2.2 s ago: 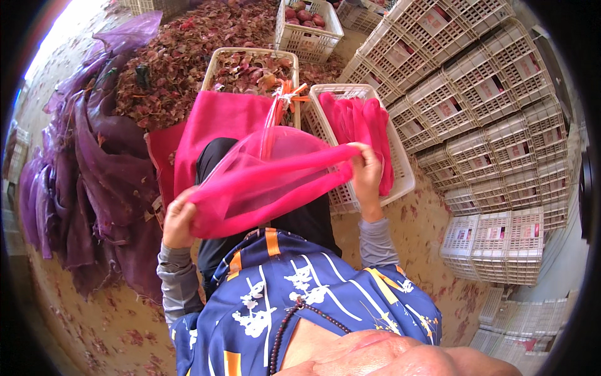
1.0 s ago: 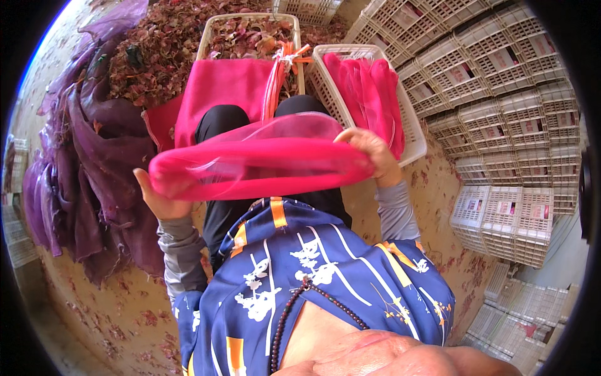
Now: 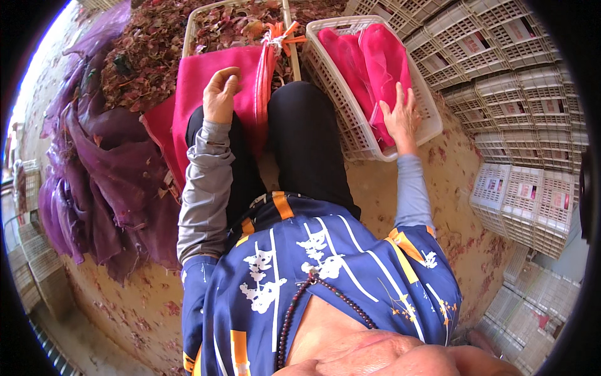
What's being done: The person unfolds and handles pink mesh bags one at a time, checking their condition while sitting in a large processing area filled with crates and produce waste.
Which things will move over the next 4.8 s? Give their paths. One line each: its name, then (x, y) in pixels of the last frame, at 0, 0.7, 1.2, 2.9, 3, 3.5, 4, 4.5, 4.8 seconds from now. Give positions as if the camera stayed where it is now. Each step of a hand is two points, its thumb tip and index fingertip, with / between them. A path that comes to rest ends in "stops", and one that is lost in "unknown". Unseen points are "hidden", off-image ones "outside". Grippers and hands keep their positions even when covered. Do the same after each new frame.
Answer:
pink mesh bag: (385, 75) (397, 95) stops
pink mesh bag: (230, 86) (230, 86) (219, 104) (217, 104) (216, 104) (282, 192) (269, 122) (256, 119) (197, 85)
left hand: (234, 75)/(237, 69) (185, 99)/(186, 91) (171, 107)/(174, 99) (154, 98)/(153, 92) (145, 97)/(145, 90) (257, 36)/(264, 21) (248, 104)/(240, 71) (238, 70)/(237, 68) (237, 14)/outside
right hand: (382, 104)/(400, 87) (338, 61)/(338, 54) (277, 76)/(259, 75) (308, 31)/(307, 33) (329, 46)/(328, 46) (496, 155)/(494, 140) (443, 116)/(428, 100) (390, 142)/(372, 128) (349, 144)/(343, 136)

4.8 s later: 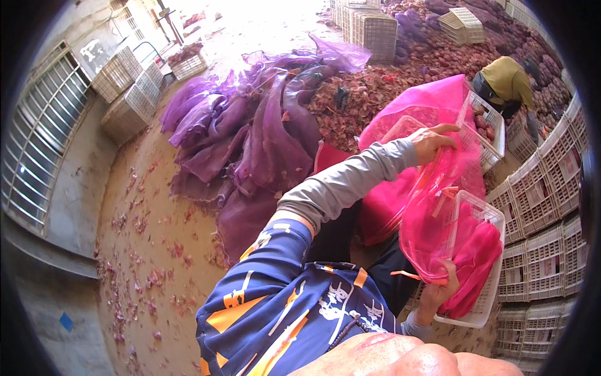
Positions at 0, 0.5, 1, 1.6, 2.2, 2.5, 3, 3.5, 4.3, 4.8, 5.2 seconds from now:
pink mesh bag: (434, 179) (392, 199) (379, 202) (381, 218) (391, 220) (379, 213) (380, 236) (366, 212) (367, 213) (370, 221) (361, 209)
left hand: (443, 155)/(455, 147) (331, 204)/(335, 199) (303, 173)/(312, 166) (302, 197)/(313, 209) (349, 220)/(359, 199) (318, 173)/(320, 164) (318, 226)/(323, 233) (302, 164)/(307, 174) (306, 166)/(309, 162) (302, 188)/(314, 188) (302, 169)/(306, 166)
right hand: (441, 266)/(439, 262) (461, 264)/(458, 265) (441, 265)/(443, 260) (471, 263)/(474, 252) (479, 271)/(476, 263) (458, 258)/(449, 259) (470, 261)/(466, 256) (419, 259)/(416, 258) (422, 256)/(418, 260) (452, 259)/(442, 258) (417, 249)/(415, 251)

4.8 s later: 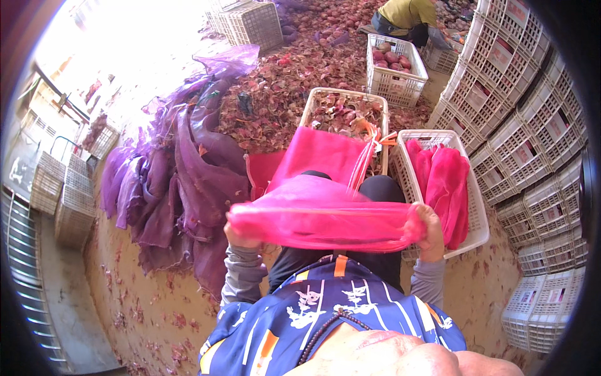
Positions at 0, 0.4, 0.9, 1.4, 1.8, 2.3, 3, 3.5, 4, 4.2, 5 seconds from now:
pink mesh bag: (321, 216) (306, 210) (313, 200) (329, 205) (317, 207) (317, 201) (319, 199) (326, 205) (327, 199) (328, 205) (325, 207)
left hand: (243, 216)/(253, 211) (230, 203)/(234, 196) (226, 197)/(223, 191) (284, 243)/(287, 240) (225, 205)/(234, 197) (238, 199)/(242, 194) (239, 199)/(237, 193) (234, 206)/(247, 198) (260, 205)/(262, 195) (282, 232)/(272, 240) (243, 209)/(259, 211)
right hand: (423, 209)/(413, 212) (383, 216)/(383, 219) (400, 207)/(401, 205) (433, 192)/(433, 187) (413, 220)/(405, 199) (403, 196)/(404, 193) (397, 208)/(400, 200) (422, 201)/(414, 195) (410, 196)/(410, 190) (429, 191)/(425, 182) (425, 196)/(415, 188)

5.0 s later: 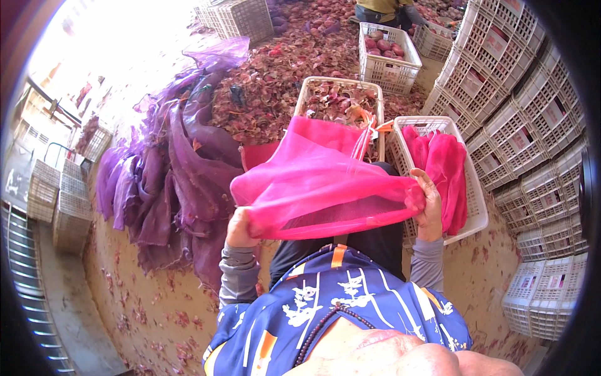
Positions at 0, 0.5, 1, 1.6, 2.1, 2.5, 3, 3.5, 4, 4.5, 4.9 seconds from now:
pink mesh bag: (324, 196) (313, 186) (308, 199) (324, 191) (311, 193) (319, 193) (309, 198) (323, 180) (315, 190) (302, 198) (308, 184)
left hand: (240, 202)/(256, 203) (232, 195)/(228, 184) (223, 212)/(242, 209) (277, 218)/(284, 217) (237, 197)/(231, 189) (286, 228)/(290, 233) (245, 199)/(239, 192) (271, 211)/(271, 200) (227, 193)/(228, 188) (200, 210)/(213, 203) (233, 198)/(231, 189)
right hand: (424, 181)/(413, 173) (392, 188)/(392, 184) (405, 192)/(398, 188) (424, 173)/(423, 166) (388, 205)/(387, 189) (421, 169)/(413, 162) (386, 215)/(383, 197) (422, 167)/(421, 157) (365, 224)/(365, 228) (376, 228)/(368, 213) (385, 189)/(386, 185)

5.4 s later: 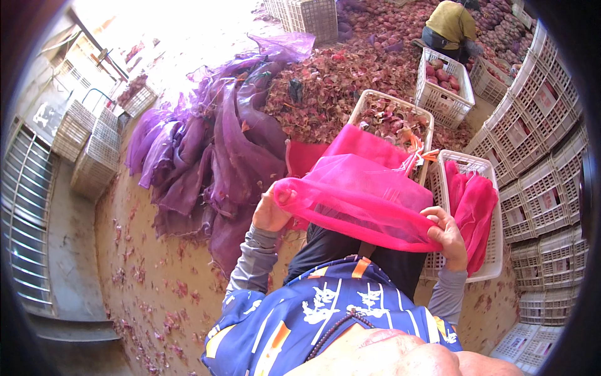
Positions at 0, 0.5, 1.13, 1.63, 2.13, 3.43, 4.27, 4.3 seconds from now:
pink mesh bag: (357, 202) (372, 200) (367, 198) (366, 204) (372, 216) (380, 205) (385, 217) (383, 215)
left hand: (266, 192)/(283, 186) (314, 219)/(315, 223) (305, 204)/(308, 202) (293, 184)/(293, 174) (307, 216)/(307, 222) (319, 216)/(325, 217) (321, 213)/(327, 217) (315, 205)/(324, 209)
right hand: (427, 230)/(425, 214) (453, 202)/(452, 194) (440, 208)/(440, 203) (423, 237)/(423, 224) (449, 222)/(441, 216) (452, 211)/(451, 206) (463, 209)/(457, 204) (461, 210)/(455, 204)

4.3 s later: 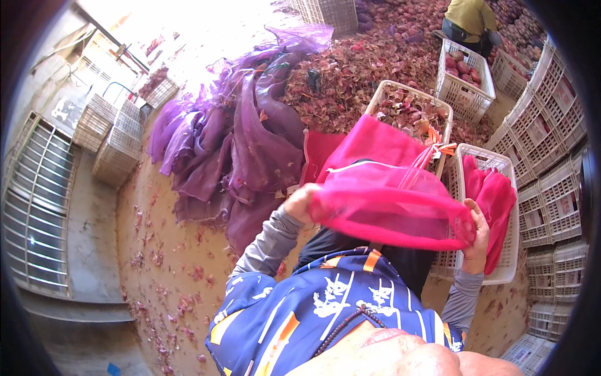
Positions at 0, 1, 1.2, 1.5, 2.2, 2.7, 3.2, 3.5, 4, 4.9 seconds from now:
pink mesh bag: (393, 207) (378, 197) (392, 194) (380, 201) (380, 203) (388, 203) (385, 218) (420, 191) (490, 214) (481, 181)
left hand: (323, 193)/(334, 198) (309, 167)/(309, 159) (337, 189)/(342, 189) (312, 170)/(319, 164) (309, 170)/(320, 166) (310, 180)/(311, 174) (286, 154)/(303, 152) (361, 117)/(379, 120) (368, 141)/(375, 137) (351, 145)/(358, 142)
right hand: (475, 206)/(469, 200) (432, 238)/(434, 223) (470, 203)/(471, 198) (453, 221)/(445, 211) (446, 229)/(438, 211) (451, 233)/(452, 220) (432, 242)/(423, 240) (434, 256)/(443, 240) (479, 235)/(500, 225) (444, 172)/(443, 167)

